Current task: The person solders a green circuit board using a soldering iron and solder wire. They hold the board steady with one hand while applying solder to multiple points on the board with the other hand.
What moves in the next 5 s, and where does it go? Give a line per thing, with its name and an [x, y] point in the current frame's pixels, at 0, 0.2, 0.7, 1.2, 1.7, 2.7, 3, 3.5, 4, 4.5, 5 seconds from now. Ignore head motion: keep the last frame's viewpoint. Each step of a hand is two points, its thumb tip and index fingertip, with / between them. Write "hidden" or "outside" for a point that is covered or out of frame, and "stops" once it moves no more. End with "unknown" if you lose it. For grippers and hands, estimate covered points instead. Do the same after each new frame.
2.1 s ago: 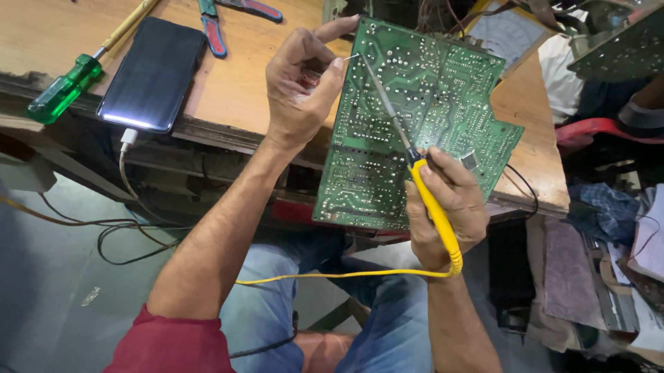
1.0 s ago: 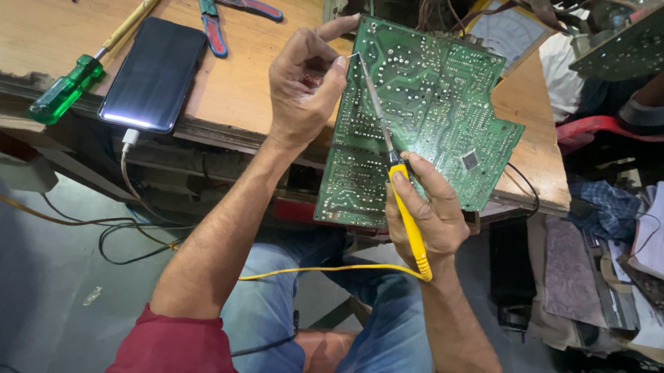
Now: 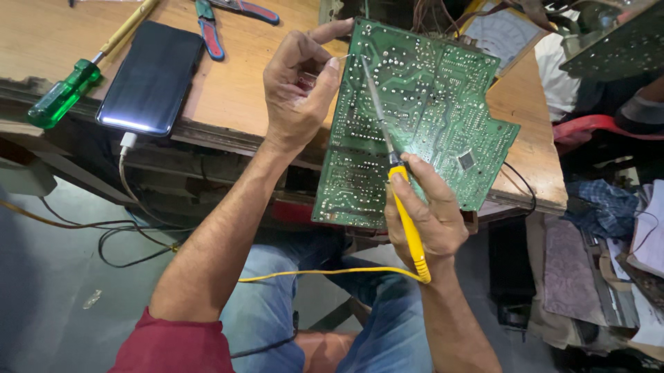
yellow soldering iron: [398, 175] [396, 178] [392, 175] [394, 174] [401, 175] [428, 179] [432, 181] [428, 178] [427, 174] [423, 172] [417, 174]
small red spool of solder wire: [305, 81] [304, 79] [303, 79] [305, 80] [305, 80] [305, 82] [298, 88] [302, 95] stops
left hand: [337, 58]/[323, 64] [336, 58]/[323, 64] [335, 58]/[322, 62] [335, 60]/[322, 65] [334, 59]/[321, 64] [334, 62]/[325, 64] [326, 68]/[319, 71] [332, 78]/[326, 77] [328, 77]/[323, 79] stops
right hand: [389, 189]/[394, 179] [389, 190]/[392, 180] [385, 188]/[386, 178] [385, 185]/[390, 175] [391, 189]/[398, 178] [424, 188]/[440, 173] [430, 192]/[447, 174] [428, 189]/[442, 170] [426, 186]/[441, 167] [425, 183]/[435, 165] [417, 183]/[431, 166]

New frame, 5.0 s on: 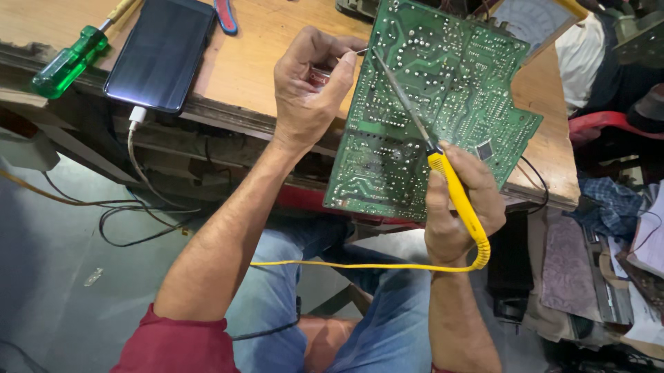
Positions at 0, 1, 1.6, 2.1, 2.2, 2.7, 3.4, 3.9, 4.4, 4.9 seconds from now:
yellow soldering iron: [438, 162] [434, 163] [437, 163] [474, 187] [474, 190] [462, 200] [447, 205] [437, 206] [435, 197] [443, 202]
small red spool of solder wire: [319, 77] [319, 75] [318, 76] [315, 83] [316, 89] [313, 102] [313, 105] [313, 103] stops
left hand: [350, 56]/[342, 59] [351, 56]/[343, 60] [350, 55]/[342, 58] [346, 68]/[341, 64] [347, 74]/[344, 67] [347, 87]/[339, 86] [341, 91]/[338, 89] [345, 89]/[339, 89] [347, 85]/[338, 86] [346, 80]/[338, 83]
right hand: [437, 171]/[453, 153] [428, 174]/[446, 155] [435, 173]/[450, 155] [476, 199]/[484, 177] [477, 201]/[484, 179] [466, 214]/[474, 191] [448, 215]/[461, 197] [433, 212]/[448, 202] [426, 207]/[439, 198] [432, 210]/[442, 205]

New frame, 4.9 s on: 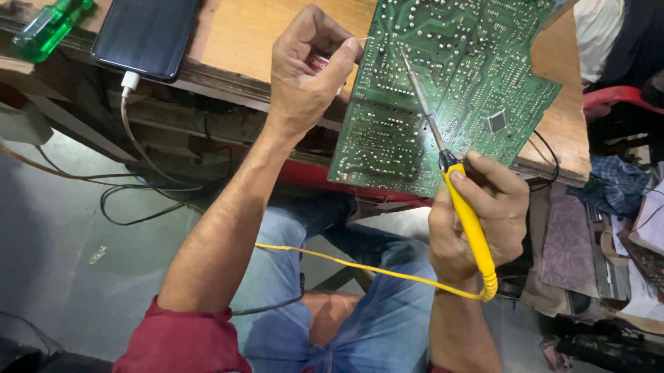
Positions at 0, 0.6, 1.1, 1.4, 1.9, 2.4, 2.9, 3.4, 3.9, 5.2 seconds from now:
yellow soldering iron: [454, 174] [451, 202] [446, 199] [450, 197] [440, 195] [445, 186] stops
small red spool of solder wire: [319, 63] [310, 71] [311, 77] [320, 81] [326, 84] stops
left hand: [353, 42]/[345, 46] [342, 53]/[333, 58] [348, 67]/[336, 68] [355, 74]/[345, 72] [360, 77]/[350, 76] stops
right hand: [443, 183]/[455, 177] [445, 207]/[454, 204] [443, 200]/[452, 198] [442, 197]/[452, 200] [434, 197]/[444, 200] [448, 192]/[459, 182] stops

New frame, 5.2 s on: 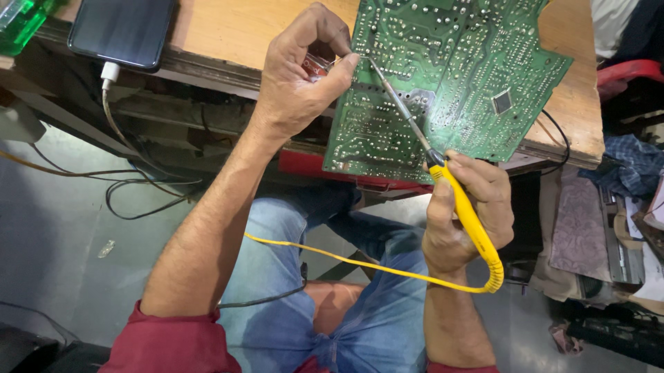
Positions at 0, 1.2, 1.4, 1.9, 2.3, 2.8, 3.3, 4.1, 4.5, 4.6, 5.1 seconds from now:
yellow soldering iron: [441, 173] [443, 175] [439, 175] [440, 183] [438, 172] [461, 175] [432, 184] stops
left hand: [354, 59]/[341, 56] [346, 48]/[335, 47] stops
right hand: [443, 177]/[456, 167] [446, 177]/[457, 167] [445, 177]/[456, 167] [438, 186]/[454, 179] [437, 174]/[452, 169] [464, 180]/[473, 170] [417, 191]/[429, 188] [416, 187]/[429, 184] [418, 187]/[429, 184] stops

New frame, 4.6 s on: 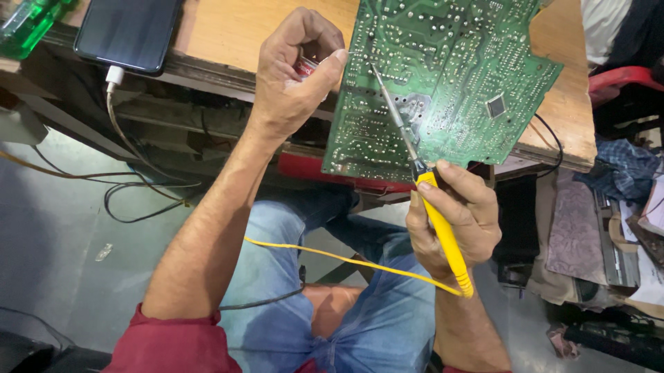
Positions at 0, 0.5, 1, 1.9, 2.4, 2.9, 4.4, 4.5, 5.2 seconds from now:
yellow soldering iron: [426, 181] [428, 183] [425, 183] [425, 184] [448, 176] [438, 178] [425, 182] [425, 183] [442, 181]
right hand: [414, 189]/[425, 185] [418, 189]/[428, 188] [415, 187]/[424, 185] [415, 189]/[423, 187] [440, 182]/[448, 180] [430, 184]/[439, 182] [416, 188]/[424, 187] [416, 187]/[424, 187] [435, 185]/[443, 184]

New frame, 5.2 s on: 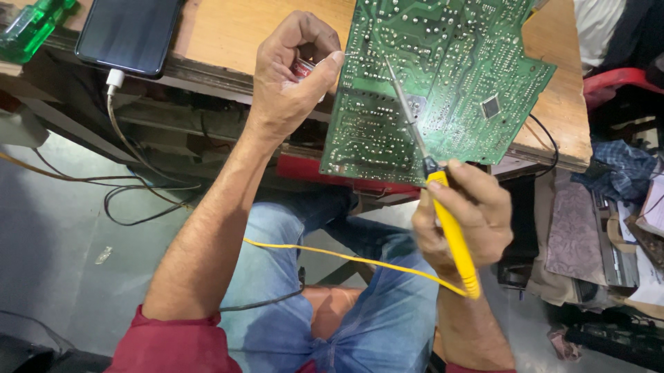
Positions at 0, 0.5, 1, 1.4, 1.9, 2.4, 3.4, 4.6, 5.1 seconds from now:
yellow soldering iron: [438, 180] [489, 155] [478, 142] [472, 140] [468, 143] [469, 141] stops
small red spool of solder wire: [302, 69] [305, 67] [321, 74] [325, 71] [321, 69] [305, 69] [307, 69] [308, 65] [313, 70]
left hand: [340, 58]/[331, 54] [345, 55]/[336, 47] [356, 61]/[342, 59] [357, 60]/[345, 57] [355, 56]/[342, 54] [328, 38]/[321, 39] [330, 36]/[326, 39] [349, 54]/[334, 51] [352, 62]/[337, 60]
right hand: [431, 184]/[438, 183] [504, 159]/[500, 152] [490, 144]/[493, 137] [481, 141]/[484, 138] [472, 143]/[484, 134] [471, 144]/[483, 130] stops

